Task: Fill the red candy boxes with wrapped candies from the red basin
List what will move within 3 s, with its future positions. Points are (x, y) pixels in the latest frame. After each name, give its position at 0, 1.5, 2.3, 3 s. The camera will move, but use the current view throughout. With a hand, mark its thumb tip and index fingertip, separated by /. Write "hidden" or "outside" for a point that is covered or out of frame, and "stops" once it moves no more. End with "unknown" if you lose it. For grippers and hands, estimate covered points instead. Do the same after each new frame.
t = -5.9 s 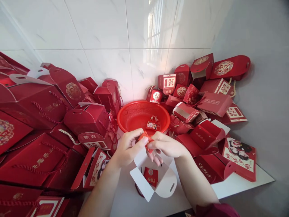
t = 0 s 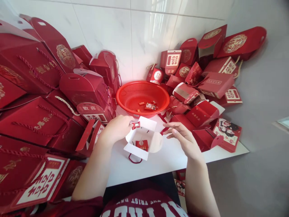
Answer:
small red candy box with white interior: (142, 140) (146, 152) (148, 149) (145, 143)
left hand: (134, 125)/(136, 127) (130, 146)/(142, 138) (132, 144)/(142, 135) (139, 142)/(138, 133)
right hand: (173, 129)/(168, 125) (156, 143)/(155, 133) (146, 159)/(145, 149) (150, 146)/(153, 141)

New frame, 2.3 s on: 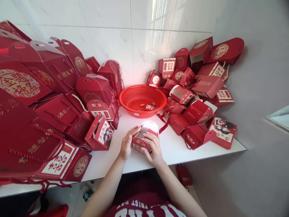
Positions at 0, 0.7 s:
left hand: (131, 135)/(140, 128) (138, 135)/(137, 128)
right hand: (143, 149)/(142, 140) (147, 139)/(149, 134)

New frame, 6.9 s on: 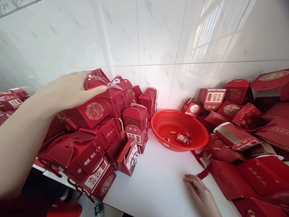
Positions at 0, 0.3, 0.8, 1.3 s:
large red gift box with rope handles: (96, 83) (95, 85) (88, 55) (111, 82)
left hand: (104, 91)/(90, 81) (120, 100)/(105, 89) (84, 55)/(77, 55) (103, 72)/(92, 67)

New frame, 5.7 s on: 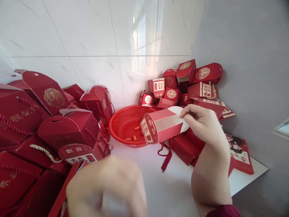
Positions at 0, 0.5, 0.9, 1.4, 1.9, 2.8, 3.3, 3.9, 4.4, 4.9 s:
small red candy box with double-happiness label: (162, 125) (151, 172) (154, 177) (150, 177) (147, 188) (150, 191) (148, 187) stops
small red wrapped candy with gold print: hidden hidden hidden hidden hidden hidden hidden hidden (136, 138) (140, 132)
left hand: (136, 192)/(140, 204) (149, 149)/(141, 145) (143, 165)/(141, 152) (139, 176)/(135, 184) (135, 182)/(132, 201) (155, 206)/(132, 170) (149, 205)/(135, 172) stops
right hand: (187, 118)/(182, 120) (148, 145)/(146, 150) (156, 159)/(155, 162) (157, 168)/(164, 174) (151, 171)/(152, 169) (143, 157)/(140, 172) (143, 123)/(142, 126) (134, 145)/(130, 145) (139, 140)/(137, 139) (139, 136)/(137, 135)

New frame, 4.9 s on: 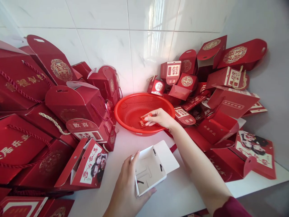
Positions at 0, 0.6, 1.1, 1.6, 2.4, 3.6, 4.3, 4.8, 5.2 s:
small red candy box with double-happiness label: (149, 169) (148, 165) (150, 155) (149, 154) (145, 145) (147, 147) (144, 156) stops
small red wrapped candy with gold print: (145, 117) (142, 122) (155, 138) (147, 149) (147, 149) (147, 149) hidden hidden hidden
red wrapped candy with gold lettering: hidden hidden (144, 124) (144, 124) hidden (143, 127) (132, 151) (131, 156) (134, 160)
left hand: (149, 185)/(138, 152) (148, 179)/(137, 148) (151, 169)/(145, 137) (150, 171)/(140, 137) (147, 157)/(137, 131) (143, 154)/(136, 134) (131, 152)/(129, 165) (126, 153)/(126, 168) (130, 154)/(126, 169)
right hand: (145, 120)/(143, 119) (145, 123)/(138, 121) (154, 133)/(153, 136) (155, 129)/(150, 135) unknown

